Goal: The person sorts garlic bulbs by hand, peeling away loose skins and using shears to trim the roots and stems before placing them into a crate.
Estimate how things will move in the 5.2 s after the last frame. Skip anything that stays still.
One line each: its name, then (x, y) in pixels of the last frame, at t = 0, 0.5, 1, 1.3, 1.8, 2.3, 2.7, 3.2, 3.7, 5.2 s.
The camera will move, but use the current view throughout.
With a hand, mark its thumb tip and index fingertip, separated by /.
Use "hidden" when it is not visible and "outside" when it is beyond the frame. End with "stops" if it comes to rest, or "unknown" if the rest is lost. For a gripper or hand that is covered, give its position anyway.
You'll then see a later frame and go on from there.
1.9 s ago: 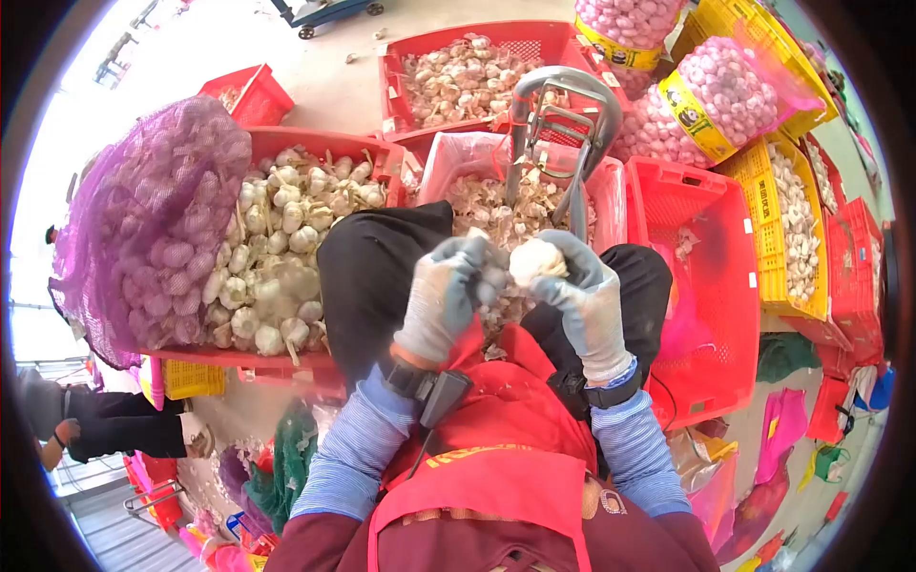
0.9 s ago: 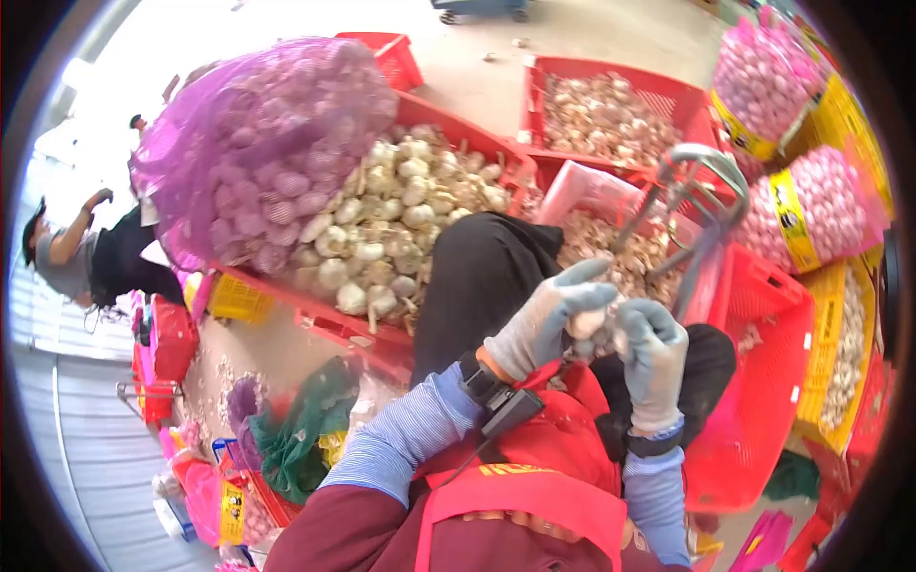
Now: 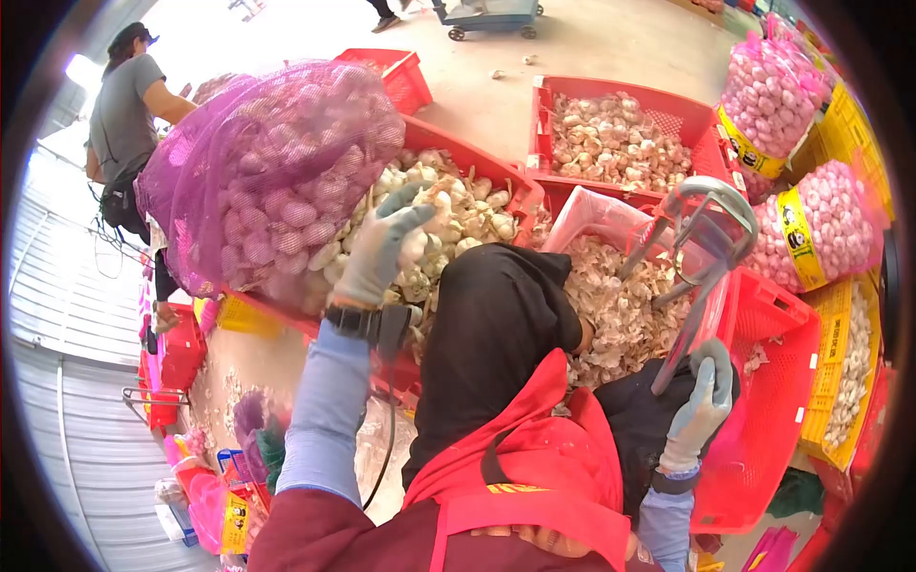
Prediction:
metal lever handle of garlic shears: (688, 326) (723, 352) (691, 327) (700, 330) (699, 334) (694, 319) (698, 326) (689, 319) (689, 330) (689, 330)
white garlic bulb: (411, 247) (608, 328) (638, 314) (605, 348) (620, 342) (634, 336) (651, 322) (638, 330) (645, 396) hidden
white garlic bulb: (434, 209) (631, 295) (660, 279) (642, 321) (646, 362) (657, 291) (669, 279) (662, 287) (672, 370) hidden
left hand: (429, 205)/(435, 189) (636, 299)/(635, 279) (664, 289)/(662, 269) (633, 324)/(645, 325) (647, 390)/(657, 329) (665, 311)/(661, 271) (678, 290)/(672, 280) (672, 303)/(668, 275) (609, 342)/(611, 311) (416, 246)/(423, 227)
right hand: (705, 359)/(706, 342) (726, 371)/(696, 354) (680, 356)/(675, 342) (670, 371)/(708, 337) (676, 365)/(658, 338) (668, 356)/(667, 349) (672, 366)/(669, 368) (671, 352)/(696, 331) (689, 385)/(667, 348) (747, 410)/(736, 403)

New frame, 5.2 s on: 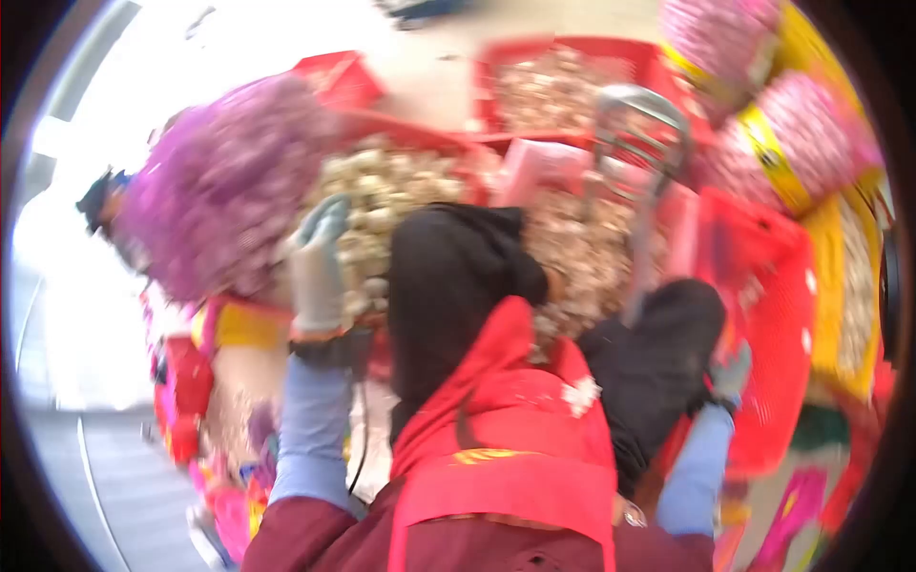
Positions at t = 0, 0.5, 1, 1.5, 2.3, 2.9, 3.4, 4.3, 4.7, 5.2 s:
metal lever handle of garlic shears: (640, 257) (640, 257) (644, 241) (644, 253) (649, 231) (642, 238) (642, 229) (646, 240) stops
white garlic bulb: hidden hidden (387, 173) (568, 216) (604, 194) (603, 199) (622, 272) (592, 204) (436, 186) (438, 199)
left hand: (339, 212)/(347, 196) (378, 201)/(380, 169) (372, 179)/(393, 156) (576, 226)/(573, 194) (600, 175)/(611, 207) (598, 188)/(614, 210) (568, 293)/(570, 236) (603, 223)/(598, 182) (424, 165)/(442, 162) (377, 202)/(374, 203)
right hand: (745, 340)/(732, 334) (740, 290)/(727, 264) (662, 258)/(653, 246) (635, 286)/(625, 269) (625, 291)/(626, 278) (629, 278)/(649, 251) (647, 269)/(606, 258) (633, 275)/(631, 258) (628, 267)/(626, 259) (628, 268)/(624, 260)

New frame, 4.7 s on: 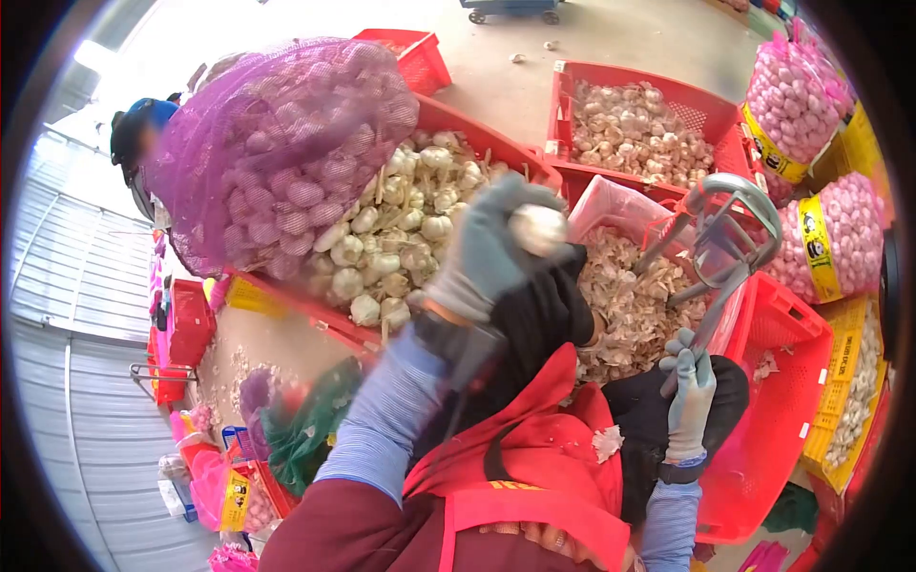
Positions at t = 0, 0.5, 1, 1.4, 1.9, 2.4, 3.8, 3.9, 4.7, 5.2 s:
metal lever handle of garlic shears: (706, 326) (707, 326) (707, 327) (719, 347) (701, 325) (716, 325) (721, 333) (723, 331) (708, 338) (708, 338)
white garlic bulb: (538, 229) (540, 246) (542, 263) (564, 284) (590, 311) (615, 338) hidden hidden (597, 360) hidden
white garlic bulb: hidden hidden (580, 227) (651, 273) (660, 277) (650, 311) (688, 282) (689, 281) (695, 364) (663, 358)
left hand: (533, 204)/(548, 202) (445, 211)/(439, 209) (539, 214)/(584, 208) (660, 294)/(657, 249) (672, 302)/(666, 254) (659, 326)/(657, 299) (696, 307)/(692, 273) (698, 303)/(696, 276) (647, 335)/(649, 316) (646, 378)/(661, 326)
right hand: (687, 348)/(683, 335) (686, 349)/(680, 335) (684, 354)/(679, 340) (700, 379)/(684, 365) (679, 354)/(676, 350) (665, 366)/(709, 331) (708, 368)/(683, 373) (706, 367)/(684, 377) (682, 382)/(697, 345) (684, 387)/(668, 382)

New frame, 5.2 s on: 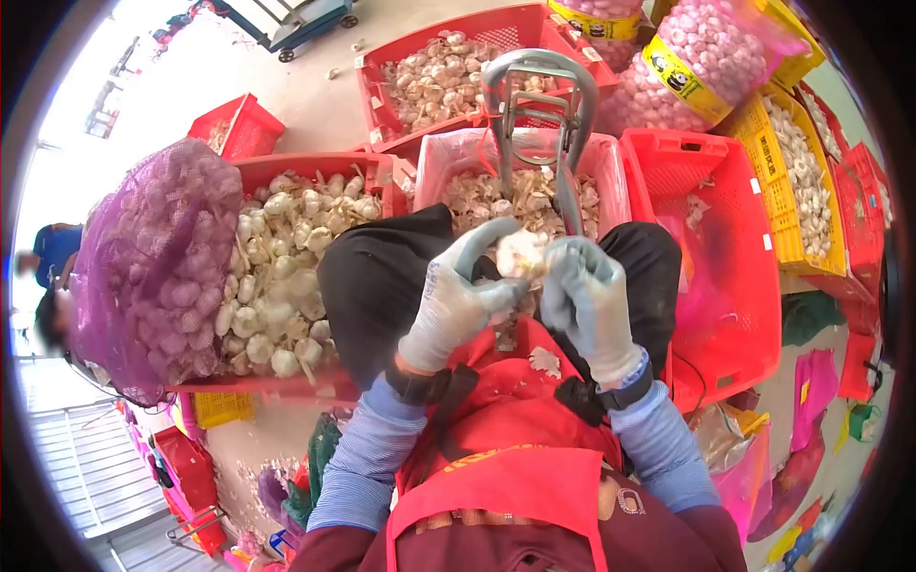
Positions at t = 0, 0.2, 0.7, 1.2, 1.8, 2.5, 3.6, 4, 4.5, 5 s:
white garlic bulb: (521, 255) (491, 241) (549, 230) (534, 256) (649, 244) hidden hidden hidden hidden hidden
white garlic bulb: hidden hidden hidden hidden hidden (260, 273) (503, 191) (520, 176) (517, 171) (535, 233)
left hand: (519, 283)/(510, 228) (492, 270)/(482, 209) (520, 304)/(526, 295) (518, 278)/(513, 231) (463, 227)/(467, 178) (260, 265)/(260, 245) (511, 200)/(500, 165) (540, 188)/(518, 159) (535, 173)/(519, 161) (543, 246)/(533, 208)
right hand: (554, 268)/(538, 273) (527, 357)/(521, 312) (568, 240)/(542, 223) (556, 257)/(536, 234) (674, 247)/(650, 239) (739, 229)/(717, 223) (578, 250)/(557, 249) (572, 254)/(558, 254) (567, 251)/(558, 262) (547, 261)/(551, 209)

